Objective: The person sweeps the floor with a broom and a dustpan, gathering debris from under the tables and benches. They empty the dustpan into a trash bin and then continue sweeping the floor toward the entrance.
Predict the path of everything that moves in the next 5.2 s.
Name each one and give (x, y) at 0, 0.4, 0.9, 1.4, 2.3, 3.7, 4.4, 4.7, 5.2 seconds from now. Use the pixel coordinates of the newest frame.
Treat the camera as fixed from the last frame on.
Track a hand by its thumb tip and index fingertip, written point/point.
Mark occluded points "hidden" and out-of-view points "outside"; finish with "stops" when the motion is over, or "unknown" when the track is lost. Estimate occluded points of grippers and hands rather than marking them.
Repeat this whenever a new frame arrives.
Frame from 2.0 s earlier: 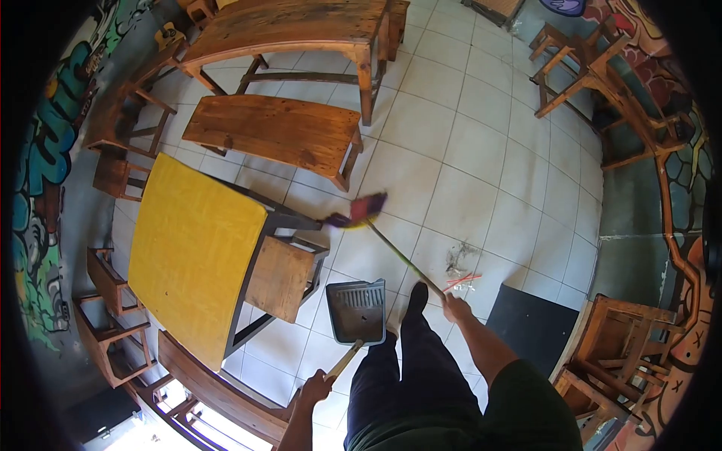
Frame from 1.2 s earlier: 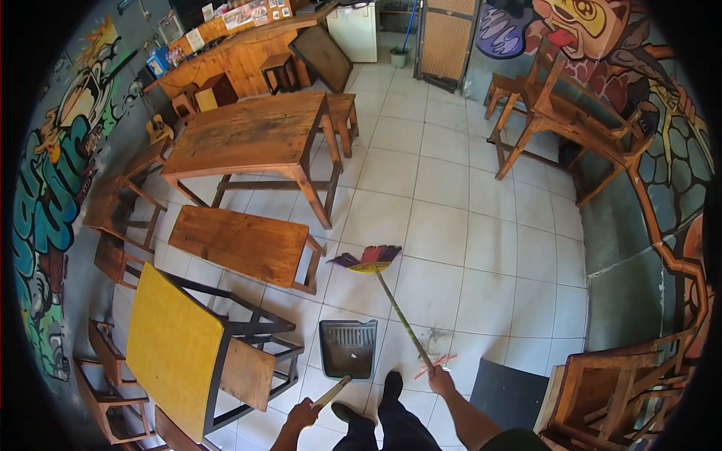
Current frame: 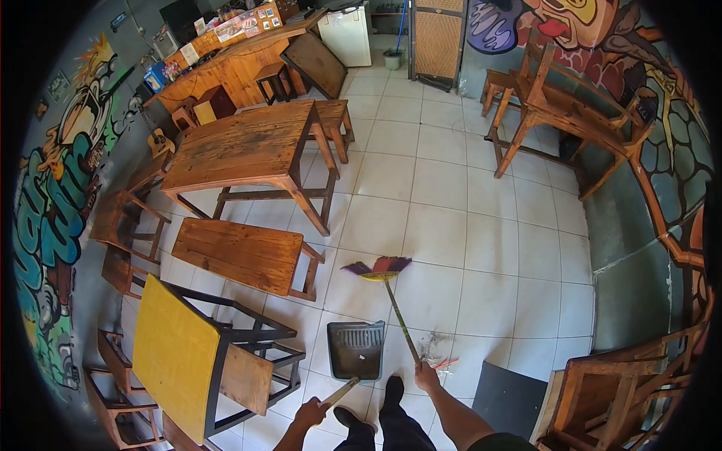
broom with multicolored bristles and green handle: (380, 271) (378, 269) (373, 266) (369, 267) (367, 284) (454, 303) (426, 380) (445, 341) (418, 356)
gray long-handled dustpan: (355, 351) (355, 352) (357, 355) (356, 353) (347, 365) (370, 375) (321, 409) (333, 411) (345, 403)
left hand: (329, 405)/(319, 407) (328, 405)/(319, 407) (329, 406)/(319, 410) (329, 406)/(319, 408) (325, 417)/(316, 421) (327, 419)/(316, 416) (293, 431)/(284, 431) (302, 434)/(292, 429) (305, 439)/(296, 434)
right hand: (417, 365)/(420, 367) (414, 360)/(417, 363) (410, 355)/(414, 359) (405, 350)/(411, 351) (426, 386)/(427, 383) (457, 404)/(460, 405) outside (399, 438)/(403, 437) outside/(415, 449)

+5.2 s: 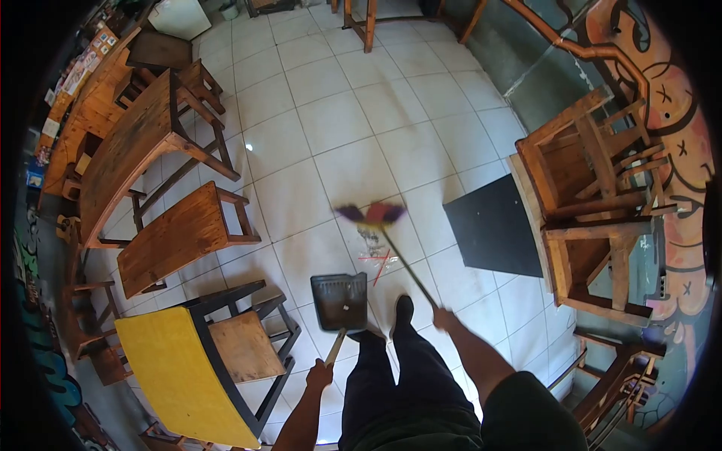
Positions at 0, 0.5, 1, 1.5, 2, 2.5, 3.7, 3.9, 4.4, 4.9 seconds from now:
broom with multicolored bristles and green handle: (375, 218) (351, 211) (354, 199) (369, 221) (290, 218) (366, 258) (353, 237) (372, 206) (403, 279) (441, 226)
gray long-handled dustpan: (340, 302) (332, 324) (329, 319) (341, 315) (353, 318) (353, 335) (330, 350) (336, 343) (339, 333) (393, 331)
left hand: (332, 364)/(321, 366) (327, 369)/(315, 371) (327, 367)/(317, 372) (340, 363)/(327, 367) (360, 371)/(351, 378) (357, 379)/(347, 383) (330, 393)/(327, 395) (327, 393)/(318, 394) (336, 379)/(326, 383) (383, 378)/(373, 384)
right hand: (435, 316)/(436, 310) (431, 320)/(433, 318) (433, 282)/(430, 273) (457, 324)/(461, 327) (375, 274)/(379, 272) (488, 306)/(494, 305) (454, 330)/(459, 330) (428, 296)/(429, 292) (470, 371)/(474, 371) (487, 315)/(489, 319)

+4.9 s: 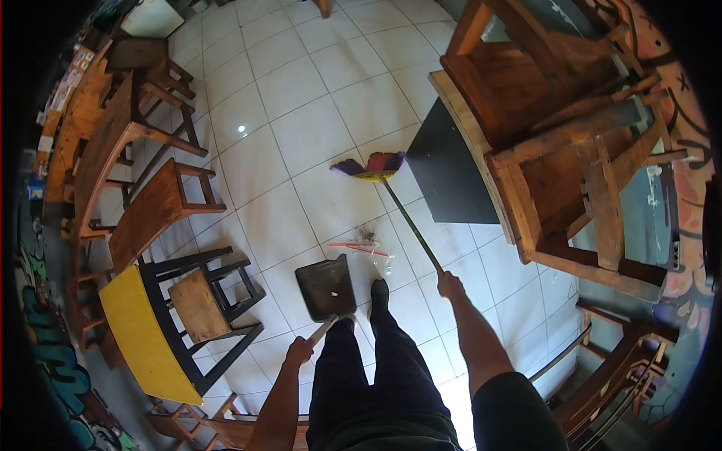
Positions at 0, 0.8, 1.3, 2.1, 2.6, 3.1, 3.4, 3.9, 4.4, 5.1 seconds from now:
broom with multicolored bristles and green handle: (376, 169) (307, 185) (236, 195) (302, 184) (293, 167) (330, 232) (256, 213) (299, 273) (274, 346) (224, 414)
gray long-handled dustpan: (326, 289) (310, 301) (294, 325) (270, 301) (288, 322) (326, 308) (318, 317) (307, 354) (313, 396) (320, 404)
left hand: (312, 340)/(305, 347) (315, 356)/(307, 360) (313, 378)/(313, 380) (274, 359)/(266, 361) (299, 366)/(297, 373) (322, 366)/(315, 370) (323, 371)/(318, 376) (324, 399)/(322, 404) (338, 424)/(337, 425) (360, 431)/(360, 431)
right hand: (440, 273)/(446, 279) (422, 293)/(424, 290) (318, 226)/(325, 221) (389, 304)/(393, 298) (382, 233)/(386, 232) (456, 322)/(461, 320) (374, 275)/(380, 273) (421, 306)/(428, 300) (397, 362)/(405, 358) (259, 399)/(260, 392)

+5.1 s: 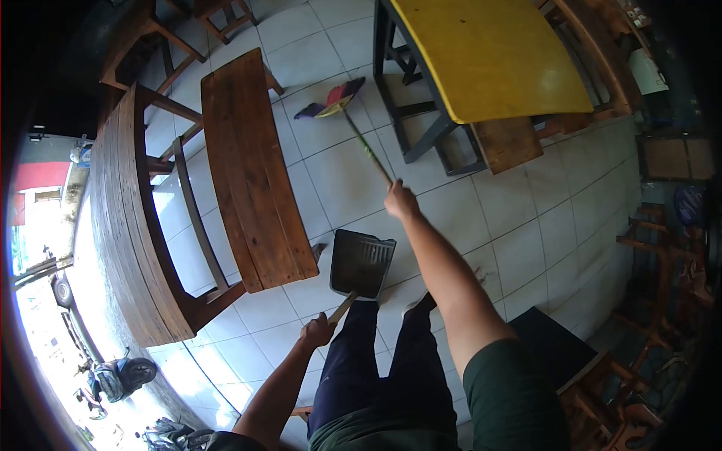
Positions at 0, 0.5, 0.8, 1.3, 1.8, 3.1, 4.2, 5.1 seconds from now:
broom with multicolored bristles and green handle: (335, 103) (387, 220) (369, 186) (410, 213) (481, 305) (486, 367) (500, 397) (487, 440)
gray long-handled dustpan: (361, 265) (347, 270) (355, 274) (363, 282) (401, 303) (450, 320) (466, 417) (469, 413)
left hand: (334, 329)/(322, 322) (325, 326)/(313, 322) (326, 327)/(314, 320) (322, 324)/(308, 315) (358, 340)/(349, 334) (420, 321)/(415, 306) (451, 428)/(447, 421) (465, 419)/(462, 412)
right hand: (390, 187)/(397, 189) (468, 336)/(474, 338) (447, 329)/(451, 328) (466, 322)/(469, 323) (470, 414)/(466, 415) (391, 436)/(383, 436) (430, 412)/(431, 411) (452, 436)/(449, 434)

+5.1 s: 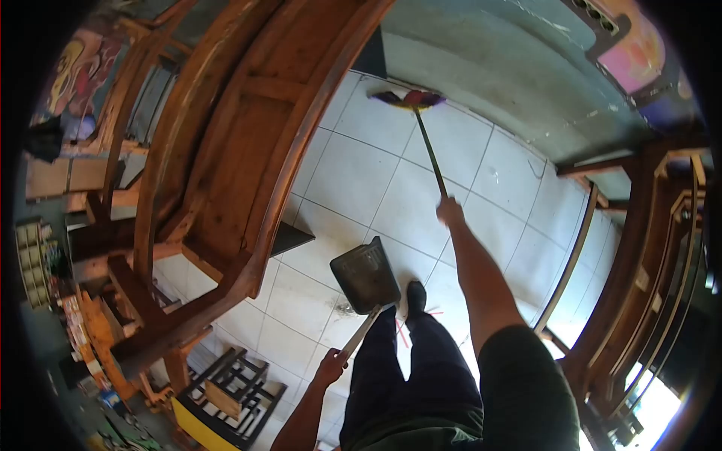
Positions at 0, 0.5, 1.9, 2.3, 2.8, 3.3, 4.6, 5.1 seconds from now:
broom with multicolored bristles and green handle: (412, 103) (426, 197) (449, 146) (351, 83) (368, 147) (499, 183) (508, 129) (441, 243)
gray long-handled dustpan: (365, 277) (349, 273) (399, 230) (362, 224) (343, 251) (370, 234) (413, 253) (370, 285)
left hand: (346, 352)/(343, 357) (325, 332)/(320, 337) (366, 291)/(351, 293) (335, 291)/(327, 296) (323, 306)/(317, 314) (332, 281)/(321, 287) (371, 316)/(356, 318) (345, 355)/(336, 356)
right hand: (441, 204)/(444, 202) (478, 337)/(480, 336) (501, 297)/(502, 298) (411, 170)/(413, 167) (476, 250)/(473, 244) (516, 332)/(515, 338) (513, 241)/(513, 247) (488, 372)/(492, 372)

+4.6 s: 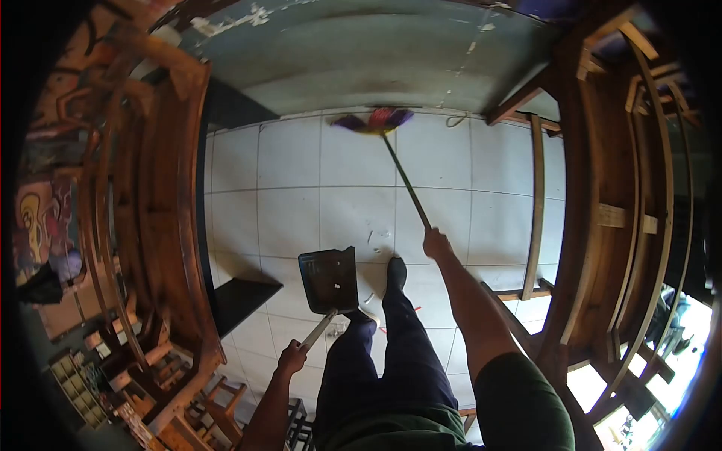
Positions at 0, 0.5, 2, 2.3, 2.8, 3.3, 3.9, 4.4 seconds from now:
broom with multicolored bristles and green handle: (377, 123) (373, 252) (291, 258) (326, 309) (289, 342) (304, 383) (285, 392) (225, 381)
gray long-handled dustpan: (329, 281) (312, 316) (330, 365) (335, 375) (360, 392) (370, 414) (371, 419) (328, 407)
left hand: (306, 345)/(300, 348) (311, 377)/(309, 379) (329, 411)/(328, 412) (348, 418)/(347, 420) (382, 428)/(382, 429) (404, 443)/(403, 439) (405, 436)/(408, 436) (361, 438)/(366, 437)
right hand: (427, 232)/(433, 235) (461, 359)/(469, 356) (373, 325)/(377, 319) (438, 355)/(435, 345) (414, 358)/(411, 353) (379, 369)/(378, 362) (380, 399)/(388, 394) (268, 372)/(270, 367)

